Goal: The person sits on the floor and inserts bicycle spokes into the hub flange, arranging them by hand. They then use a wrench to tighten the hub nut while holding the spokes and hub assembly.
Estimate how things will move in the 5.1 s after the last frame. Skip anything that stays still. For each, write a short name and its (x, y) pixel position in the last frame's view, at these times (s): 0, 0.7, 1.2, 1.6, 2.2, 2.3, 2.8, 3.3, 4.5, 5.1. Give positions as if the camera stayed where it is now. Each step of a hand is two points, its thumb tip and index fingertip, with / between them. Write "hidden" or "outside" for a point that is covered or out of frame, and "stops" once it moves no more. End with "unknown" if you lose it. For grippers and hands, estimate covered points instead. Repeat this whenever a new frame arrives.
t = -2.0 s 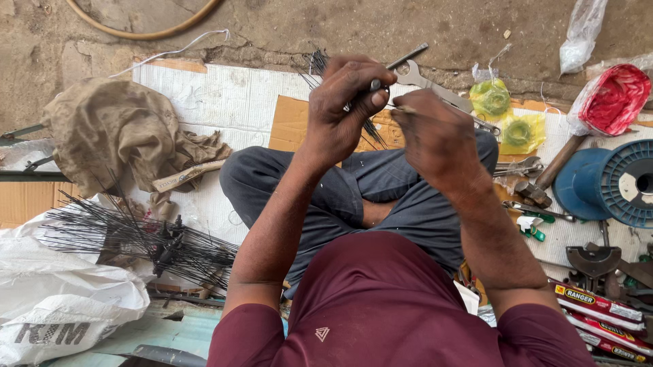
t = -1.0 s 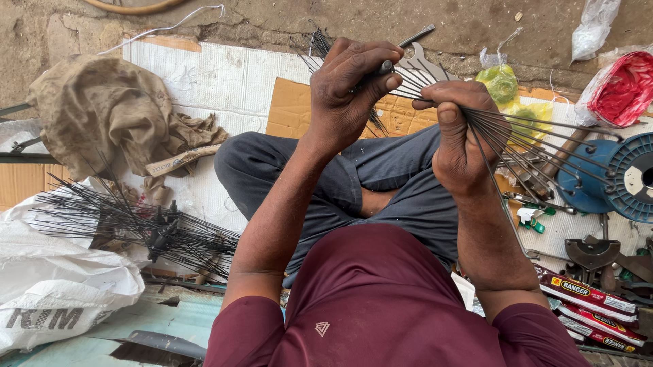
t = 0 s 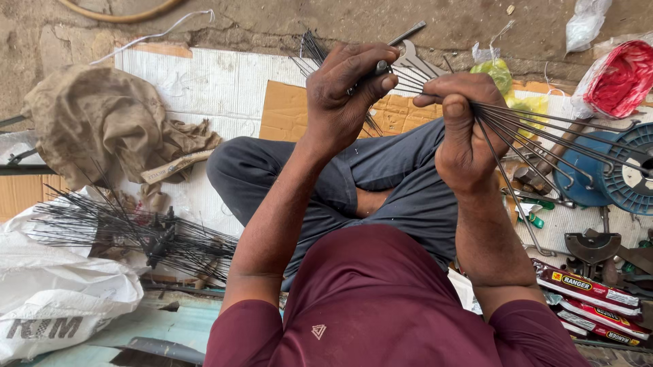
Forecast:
black bicycle wheel hub: (373, 73) (371, 70) (369, 69) (371, 73) (369, 69) (368, 70) (372, 69) (372, 71) (366, 80) (361, 78)
bunch of black spokes: (484, 110) (412, 85) (476, 101) (420, 96) (494, 76) (503, 82) (472, 94) (463, 86) (405, 90) (460, 96)
left hand: (397, 82)/(395, 58) (392, 75)/(393, 51) (390, 72)/(393, 53) (393, 76)/(396, 57) (393, 74)/(394, 52) (394, 75)/(393, 52) (396, 76)/(396, 55) (395, 76)/(396, 54) (385, 87)/(390, 69) (382, 83)/(384, 65)
right hand: (456, 100)/(438, 86) (411, 96)/(417, 95) (446, 92)/(433, 79) (412, 96)/(411, 92) (470, 71)/(453, 64) (487, 79)/(464, 66) (447, 90)/(433, 76) (435, 82)/(421, 72) (408, 92)/(408, 92) (432, 94)/(416, 84)

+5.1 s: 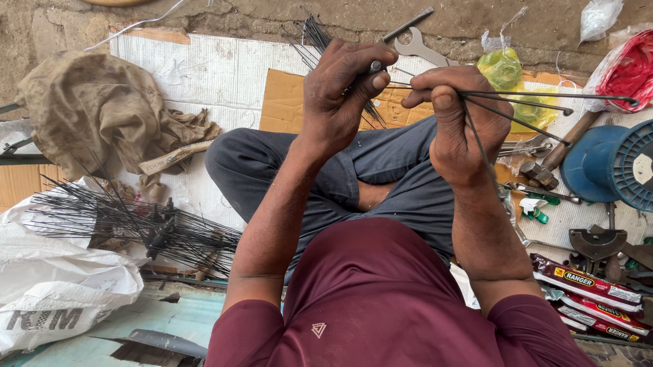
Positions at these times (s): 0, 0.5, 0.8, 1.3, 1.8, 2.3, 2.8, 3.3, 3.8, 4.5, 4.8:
black bicycle wheel hub: (367, 74) (373, 69) (377, 68) (369, 63) (371, 64) (362, 70) (367, 74) (371, 75) (379, 74) (368, 72) (346, 38)
bunch of black spokes: (472, 96) (481, 90) (442, 78) (496, 79) (490, 76) (492, 80) (499, 100) (427, 88) (517, 55) (403, 30) hidden
left hand: (389, 79)/(392, 61) (394, 76)/(398, 55) (400, 74)/(402, 51) (390, 64)/(391, 46) (393, 67)/(394, 49) (374, 61)/(380, 47) (385, 72)/(390, 58) (391, 76)/(394, 59) (399, 77)/(404, 58) (385, 69)/(390, 50) (361, 32)/(365, 18)
right hand: (443, 93)/(426, 82) (452, 85)/(433, 75) (415, 81)/(424, 77) (470, 74)/(452, 62) (459, 73)/(442, 62) (460, 72)/(446, 58) (474, 98)/(447, 79) (423, 85)/(428, 85) (497, 61)/(455, 58) (417, 33)/(423, 13) (404, 51)/(405, 41)

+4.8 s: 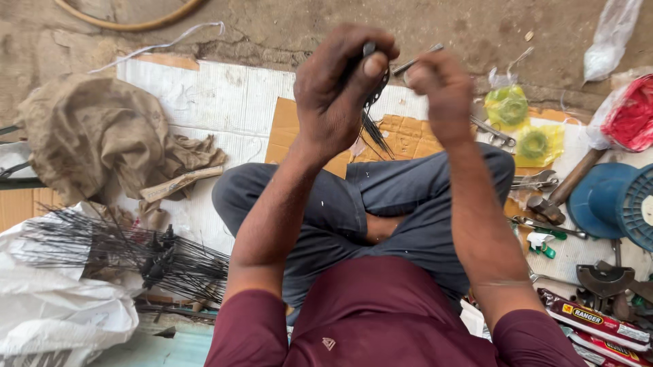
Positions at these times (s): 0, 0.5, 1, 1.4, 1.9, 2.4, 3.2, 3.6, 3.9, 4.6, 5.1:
black bicycle wheel hub: (367, 66) (365, 40) (335, 36) (333, 36) (326, 27) (360, 57) (371, 52) (373, 53) (371, 63) (389, 117) (392, 124)
bunch of black spokes: hidden hidden hidden (390, 135) (423, 71) (568, 105) (550, 61) (548, 35) (539, 70) (507, 88) (595, 110)
left hand: (385, 61)/(388, 46) (399, 45)/(389, 14) (366, 41)/(355, 10) (364, 41)/(354, 11) (359, 29)/(349, 4) (393, 61)/(385, 42) (404, 61)/(398, 41) (401, 58)/(398, 40) (401, 66)/(400, 49) (416, 118)/(413, 97) (421, 124)/(420, 105)
right hand: (413, 68)/(415, 59) (370, 81)/(364, 67) (368, 86)/(375, 73) (373, 81)/(377, 74) (407, 85)/(404, 84) (560, 103)/(542, 77) (524, 64)/(513, 44) (512, 38)/(492, 36) (498, 66)/(483, 63) (472, 106)/(457, 103) (576, 116)/(522, 105)

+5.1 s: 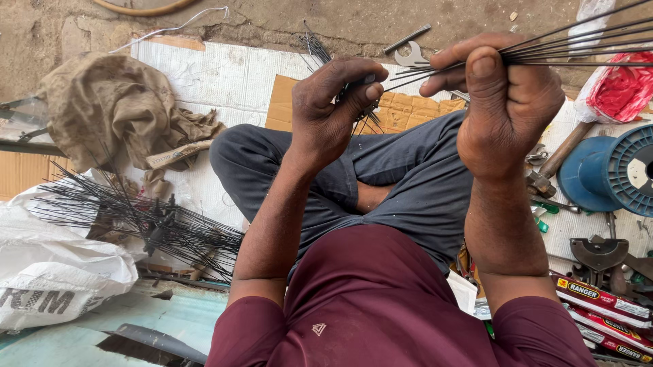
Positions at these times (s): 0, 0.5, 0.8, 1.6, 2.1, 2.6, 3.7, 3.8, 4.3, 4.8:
bunch of black spokes: (508, 55) (443, 31) (471, 20) (449, 57) (490, 33) (388, 45) (475, 34) (468, 40) (438, 43) (457, 37)
left hand: (382, 88)/(381, 71) (382, 92)/(384, 73) (380, 88)/(384, 72) (375, 79)/(385, 59) (370, 72)/(380, 58) (384, 79)/(370, 64) (376, 82)/(377, 66) (379, 83)/(380, 65) (380, 83)/(383, 64) (370, 72)/(379, 58)
right hand: (487, 56)/(457, 60) (417, 50)/(424, 48) (448, 24)/(438, 35) (430, 44)/(425, 55) (469, 38)/(442, 41) (395, 64)/(418, 68) (452, 46)/(432, 49) (446, 45)/(431, 56) (402, 52)/(404, 60) (432, 43)/(415, 55)

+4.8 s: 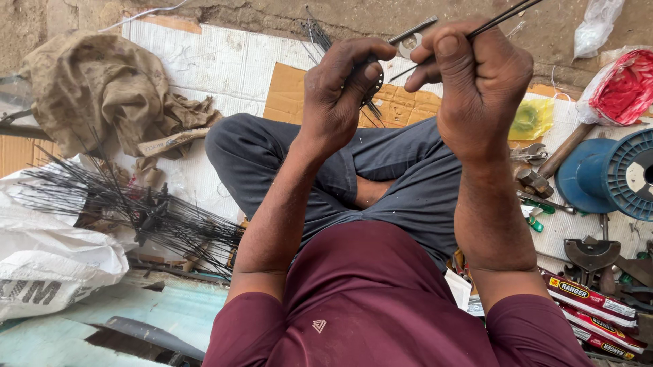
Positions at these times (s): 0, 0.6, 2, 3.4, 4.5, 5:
black bicycle wheel hub: (367, 76) (366, 74) (364, 82) (309, 62) (340, 72) (347, 82)
bunch of black spokes: (473, 34) (464, 28) (395, 55) hidden hidden hidden
single black spoke: hidden hidden hidden hidden (395, 55) (408, 54)
left hand: (378, 66)/(387, 51) (378, 68)/(388, 49) (371, 71)/(382, 50) (332, 66)/(319, 56) (366, 75)/(357, 64) (373, 83)/(364, 70)
right hand: (447, 39)/(427, 51) (438, 34)/(423, 44) (404, 54)/(402, 61) (358, 85)/(362, 88) (399, 81)/(408, 85) (395, 91)/(401, 93)

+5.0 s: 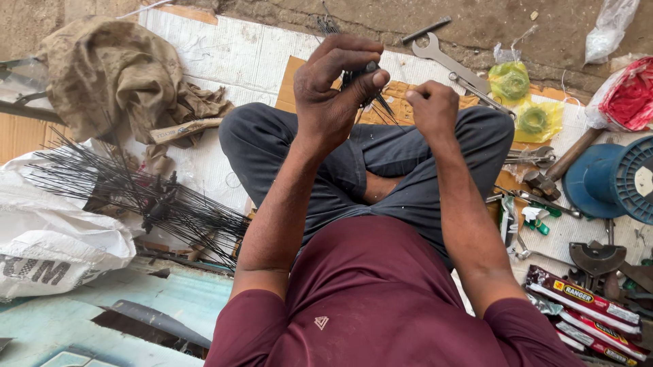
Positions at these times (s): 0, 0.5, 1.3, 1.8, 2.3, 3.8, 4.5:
black bicycle wheel hub: (360, 77) (364, 82) (369, 78) (370, 90) (363, 84) (341, 55) (392, 42)
single black spoke: (422, 51) (451, 49) (402, 45) hidden hidden hidden hidden
left hand: (387, 79)/(378, 65) (391, 84)/(384, 71) (397, 79)/(388, 61) (390, 72)/(381, 57) (387, 62)/(379, 49) (325, 64)/(305, 3) (388, 86)/(380, 58)
right hand: (405, 88)/(411, 91) (450, 52)/(464, 39) (362, 140)/(383, 53) (355, 144)/(362, 82) (351, 117)/(355, 64) (375, 95)/(380, 76) (448, 88)/(452, 53)

